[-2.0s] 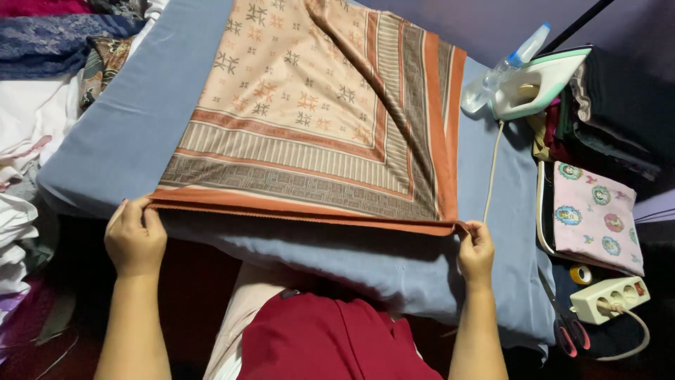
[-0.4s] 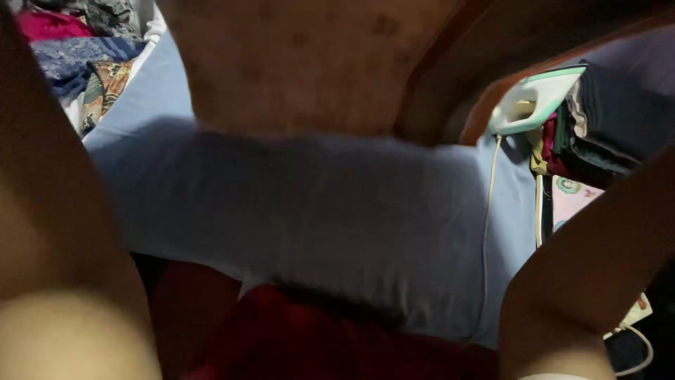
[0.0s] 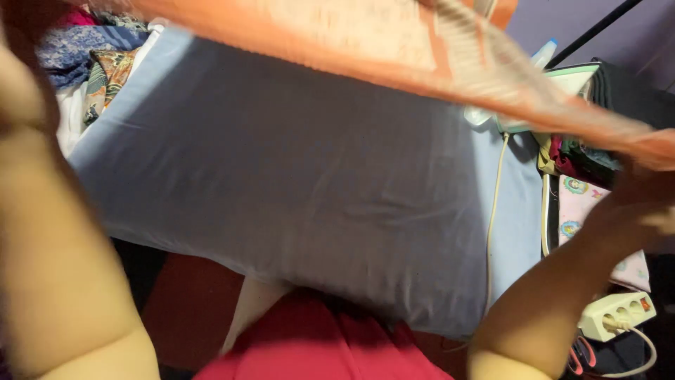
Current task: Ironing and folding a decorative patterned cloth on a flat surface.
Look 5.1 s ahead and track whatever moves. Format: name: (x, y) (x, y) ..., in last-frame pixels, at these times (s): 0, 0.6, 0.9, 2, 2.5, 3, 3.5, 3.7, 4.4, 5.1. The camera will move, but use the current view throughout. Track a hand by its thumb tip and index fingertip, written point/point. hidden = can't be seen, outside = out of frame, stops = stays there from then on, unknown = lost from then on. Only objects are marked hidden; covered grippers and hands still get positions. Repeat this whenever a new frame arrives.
peach patterned scarf with orange border: (369, 44) (316, 131) (313, 140) (309, 133) (308, 130) (303, 178) (312, 177) (316, 177) (312, 156) (322, 165)
left hand: (54, 68)/(58, 66) (152, 217)/(153, 212) (148, 226)/(143, 219) (174, 190)/(137, 188) (155, 180)/(139, 178) (135, 251)/(119, 241) (206, 135)/(181, 116) (236, 101)/(215, 75) (267, 48)/(250, 19) (239, 38)/(240, 32)
right hand: (672, 192)/(667, 151) (451, 247)/(452, 244) (448, 256)/(448, 245) (423, 238)/(441, 240) (439, 236)/(435, 230) (437, 303)/(432, 293) (460, 155)/(463, 156) (435, 102)/(433, 99) (441, 64)/(444, 65) (442, 96)/(441, 94)

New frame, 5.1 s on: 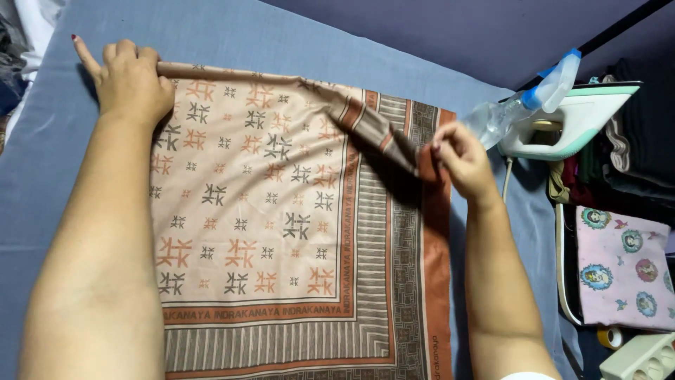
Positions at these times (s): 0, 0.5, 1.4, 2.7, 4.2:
peach patterned scarf with orange border: (295, 227) (297, 226) (275, 249) (243, 292) (240, 313)
left hand: (152, 80)/(153, 69) (128, 65)/(134, 64) (86, 102)/(65, 80) (392, 315)/(391, 299) (412, 360)/(421, 349)
right hand: (441, 146)/(440, 144) (466, 115)/(467, 112) (451, 153)/(453, 147) (409, 307)/(421, 292) (423, 330)/(434, 310)

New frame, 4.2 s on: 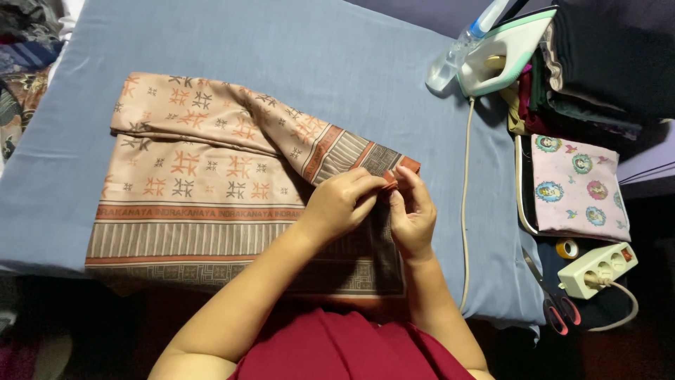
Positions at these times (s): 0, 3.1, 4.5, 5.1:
peach patterned scarf with orange border: (243, 190) outside (262, 152) (268, 136)
right hand: (392, 190)/(399, 170) outside (430, 228)/(434, 228) (498, 78)/(522, 70)

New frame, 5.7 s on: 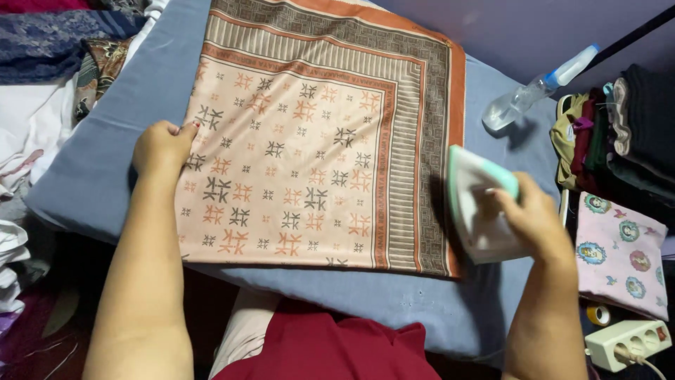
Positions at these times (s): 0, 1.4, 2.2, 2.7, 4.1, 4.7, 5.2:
white and mint green iron: (487, 206) (402, 145) (339, 94) (412, 117) (217, 251) (411, 257) (389, 217)
left hand: (193, 129)/(179, 140) (188, 139)/(175, 150) (204, 65)/(193, 67) (199, 79)/(185, 91) (165, 249)/(171, 254) (155, 253)/(161, 254) (229, 197)/(197, 170)
right hand: (498, 191)/(508, 178) (419, 122)/(439, 134) (349, 82)/(373, 92) (428, 101)/(450, 109) (226, 251)/(252, 230) (427, 236)/(449, 238) (394, 196)/(418, 196)

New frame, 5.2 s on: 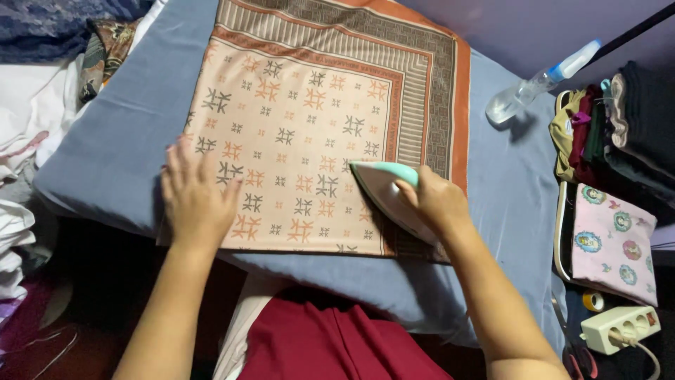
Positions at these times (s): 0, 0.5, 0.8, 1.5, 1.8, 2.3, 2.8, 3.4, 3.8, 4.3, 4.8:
peach patterned scarf with orange border: (327, 132) (327, 132) (327, 132) (327, 132) (327, 132) (330, 123) (326, 116) (324, 122) (325, 117) (317, 171) (325, 161)
white and mint green iron: (399, 198) (388, 96) (390, 66) (488, 160) (562, 156) (554, 201) stops
left hand: (237, 179)/(206, 152) (281, 145)/(252, 108) (280, 147)/(253, 110) (280, 141)/(253, 104) (259, 134)/(239, 109) (185, 187)/(156, 183) (155, 163)/(155, 172) (142, 144)/(146, 152) (143, 162)/(142, 171) (147, 243)/(145, 250) (282, 171)/(257, 138)
right hand: (400, 182)/(423, 181) (391, 77)/(415, 79) (394, 41)/(416, 49) (502, 133)/(520, 147) (583, 160)/(579, 167) (521, 233)/(536, 232) (407, 236)/(410, 212) (410, 243)/(409, 222) (466, 253)/(461, 225) (454, 328)/(445, 293) (508, 221)/(540, 222)

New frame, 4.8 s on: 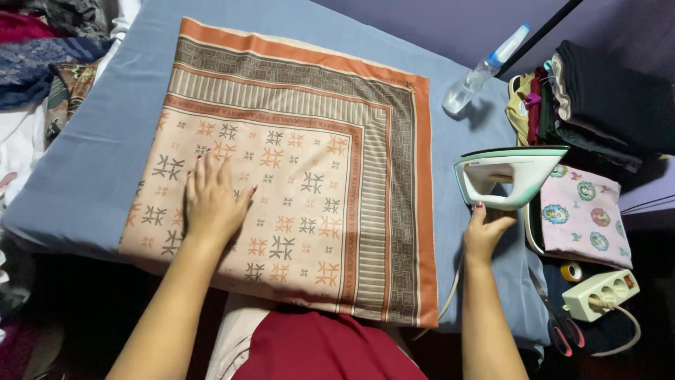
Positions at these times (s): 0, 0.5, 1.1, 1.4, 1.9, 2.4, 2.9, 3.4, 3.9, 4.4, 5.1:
peach patterned scarf with orange border: (290, 179) (290, 179) (290, 179) (290, 179) (290, 179) (290, 179) (290, 179) (290, 179) (290, 179) (300, 174) (302, 200)
white and mint green iron: (507, 176) (409, 154) (415, 98) (392, 77) (323, 47) (225, 42) (244, 42) (358, 66) (479, 139) (521, 165) (516, 179)
left hand: (249, 189)/(221, 160) (232, 117)/(202, 88) (226, 104)/(190, 75) (223, 103)/(187, 73) (219, 102)/(181, 74) (192, 98)/(167, 74) (200, 100)/(169, 76) (198, 98)/(169, 75) (192, 78)/(155, 57) (198, 59)/(191, 58) (237, 163)/(252, 146)
right hand: (476, 207)/(505, 203) (424, 137)/(434, 133) (426, 78)/(440, 83) (401, 62)/(415, 63) (324, 30)/(343, 29) (218, 30)/(236, 22) (239, 18)/(262, 17) (366, 45)/(385, 50) (498, 128)/(511, 137) (519, 191)/(538, 191) (424, 141)/(436, 118)

